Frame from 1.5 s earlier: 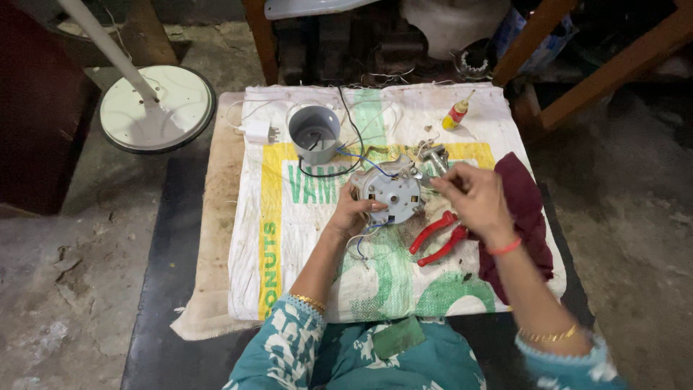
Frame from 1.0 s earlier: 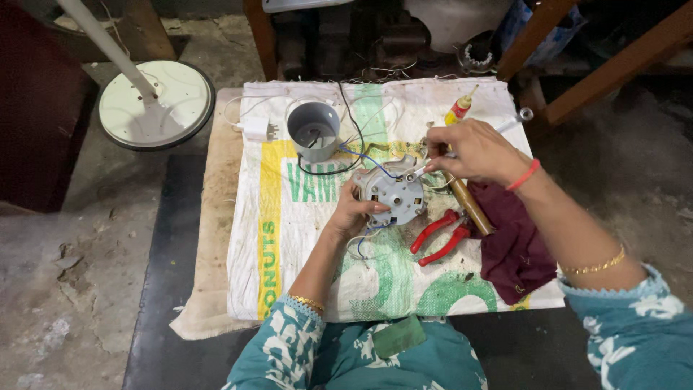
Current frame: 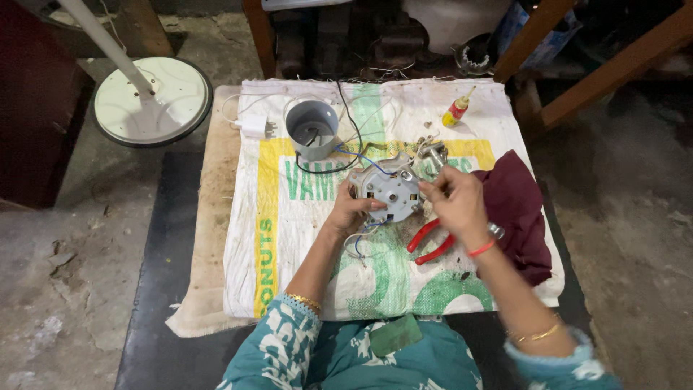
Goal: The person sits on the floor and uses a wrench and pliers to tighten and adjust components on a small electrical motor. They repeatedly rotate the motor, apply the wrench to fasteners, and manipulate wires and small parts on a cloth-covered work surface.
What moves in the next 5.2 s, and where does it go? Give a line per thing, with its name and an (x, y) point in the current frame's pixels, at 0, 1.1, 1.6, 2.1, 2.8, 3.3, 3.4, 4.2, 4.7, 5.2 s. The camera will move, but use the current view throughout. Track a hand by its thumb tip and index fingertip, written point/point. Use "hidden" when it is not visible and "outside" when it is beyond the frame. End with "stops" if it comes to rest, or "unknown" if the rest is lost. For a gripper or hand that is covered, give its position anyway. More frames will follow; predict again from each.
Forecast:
silver wrench: (455, 205) (473, 147) (463, 138) (467, 169) (468, 198) (472, 156) (467, 146) (431, 220) (474, 181) (461, 143)
right hand: (422, 185)/(437, 194) (435, 173)/(437, 164) (428, 168)/(431, 161) (428, 179)/(446, 172) (443, 187)/(455, 195) (429, 176)/(444, 167) (434, 170)/(434, 162) (413, 190)/(424, 205) (431, 187)/(448, 180) (423, 169)/(429, 157)

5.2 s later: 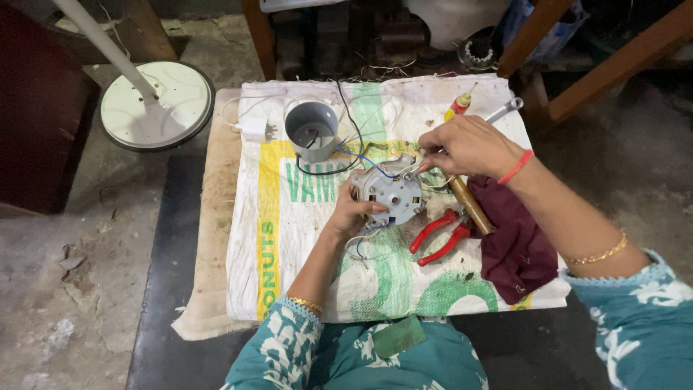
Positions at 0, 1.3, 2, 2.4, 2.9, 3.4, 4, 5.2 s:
small round gray electric motor: (391, 195) (391, 193) (394, 199) (393, 195) (390, 199) (379, 190) stops
silver wrench: (465, 140) (475, 179) (462, 136) (460, 200) (459, 218) (420, 166) stops
left hand: (380, 210)/(375, 173) (381, 207)/(377, 172) (383, 214)/(377, 177) (382, 210)/(374, 175) (383, 222)/(371, 180) (387, 218)/(362, 174) (390, 221)/(362, 176) (386, 214)/(363, 171)
right hand: (426, 167)/(432, 155) (429, 181)/(448, 177) (427, 173)/(436, 157) (430, 181)/(447, 196) (452, 189)/(450, 191) (406, 190)/(415, 183) (410, 192)/(415, 190) (407, 187)/(410, 184)

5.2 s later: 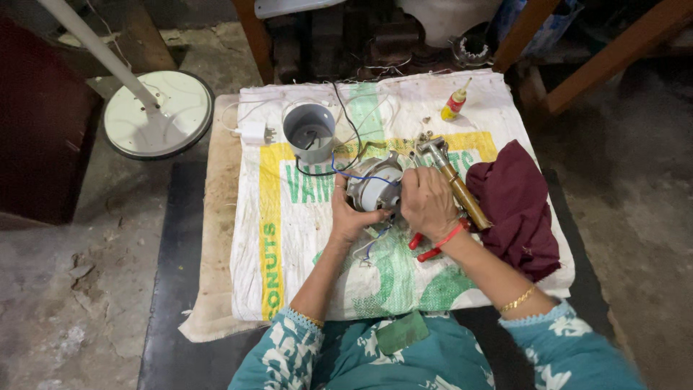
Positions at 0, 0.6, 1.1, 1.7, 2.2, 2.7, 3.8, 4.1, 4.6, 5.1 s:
silver wrench: (417, 163) (417, 163) (417, 163) (437, 180) (442, 194) (434, 185) (412, 215) (401, 222) (422, 184) (420, 168)
left hand: (388, 213)/(363, 171) (388, 212)/(362, 172) (384, 203)/(357, 170) (382, 199)/(356, 165) (383, 199)/(357, 164) stops
right hand: (408, 185)/(410, 182) (408, 178)/(413, 175) (401, 160)/(404, 170) (422, 173)/(433, 174) (431, 177)/(428, 182) (414, 184)/(419, 180) (397, 199)/(414, 212) (389, 209)/(401, 214) (407, 180)/(408, 175) (402, 173)/(408, 168)

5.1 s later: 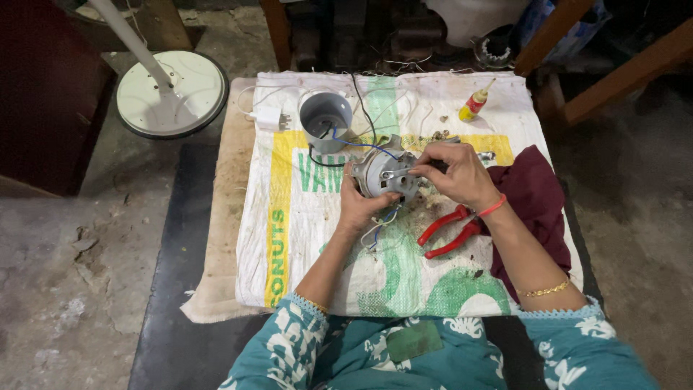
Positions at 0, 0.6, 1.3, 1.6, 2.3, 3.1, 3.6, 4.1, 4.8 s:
silver wrench: (439, 165) (428, 142) (431, 201) (411, 219) (440, 171) (426, 139) (435, 185) (433, 200) (469, 165)
left hand: (396, 197)/(370, 161) (397, 197)/(371, 162) (395, 196)/(368, 162) (388, 194)/(366, 162) (395, 196)/(370, 160) (398, 199)/(370, 164) (397, 197)/(369, 163) (382, 191)/(362, 161) (376, 182)/(372, 161)
right hand: (414, 171)/(420, 166) (404, 163)/(425, 141) (403, 190)/(425, 206) (396, 199)/(403, 215) (415, 178)/(416, 173) (402, 163)/(418, 143) (407, 183)/(431, 188) (410, 187)/(416, 192) (445, 163)/(453, 164)

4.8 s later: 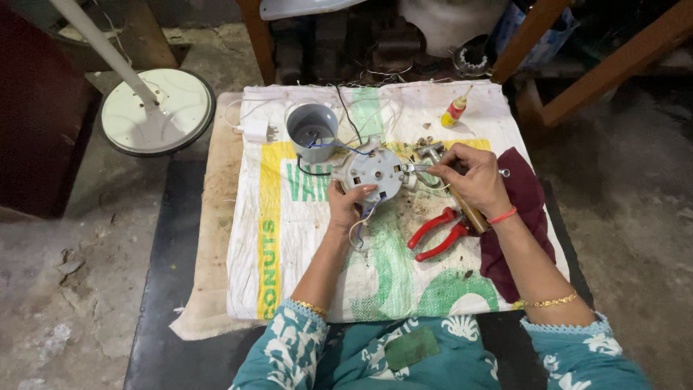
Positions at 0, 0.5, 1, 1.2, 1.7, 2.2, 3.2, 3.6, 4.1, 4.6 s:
silver wrench: (455, 170) (453, 167) (449, 177) (434, 211) (456, 184) (447, 151) (410, 227) (454, 177) (446, 154) (449, 173)
right hand: (431, 169)/(439, 169) (424, 175)/(435, 169) (419, 176)/(441, 179) (410, 193)/(422, 209) (430, 177)/(432, 178) (421, 168)/(424, 163) (400, 193)/(395, 211) (422, 174)/(423, 174) (411, 174)/(419, 166) (411, 176)/(422, 180)

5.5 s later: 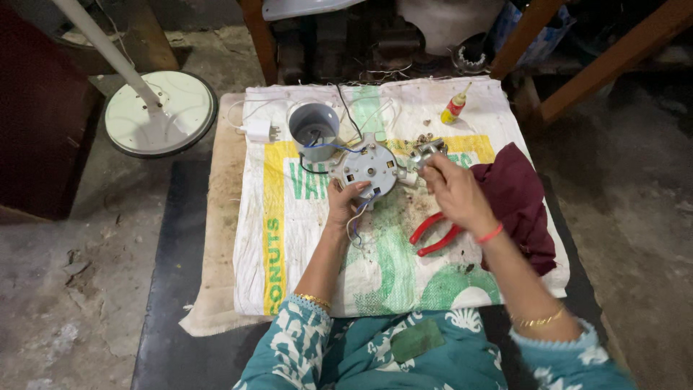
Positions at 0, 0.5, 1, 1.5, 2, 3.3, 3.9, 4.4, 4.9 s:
silver wrench: (455, 184) (450, 152) (445, 168) (407, 226) (454, 170) (441, 185) (396, 232) (451, 163) (439, 136)
right hand: (426, 170)/(428, 175) (413, 172)/(416, 169) (403, 177)/(415, 179) (400, 179)/(396, 198) (414, 170)/(414, 167) (395, 175)/(395, 175) (393, 185)/(387, 199) (406, 174)/(410, 169) (407, 177)/(407, 172)

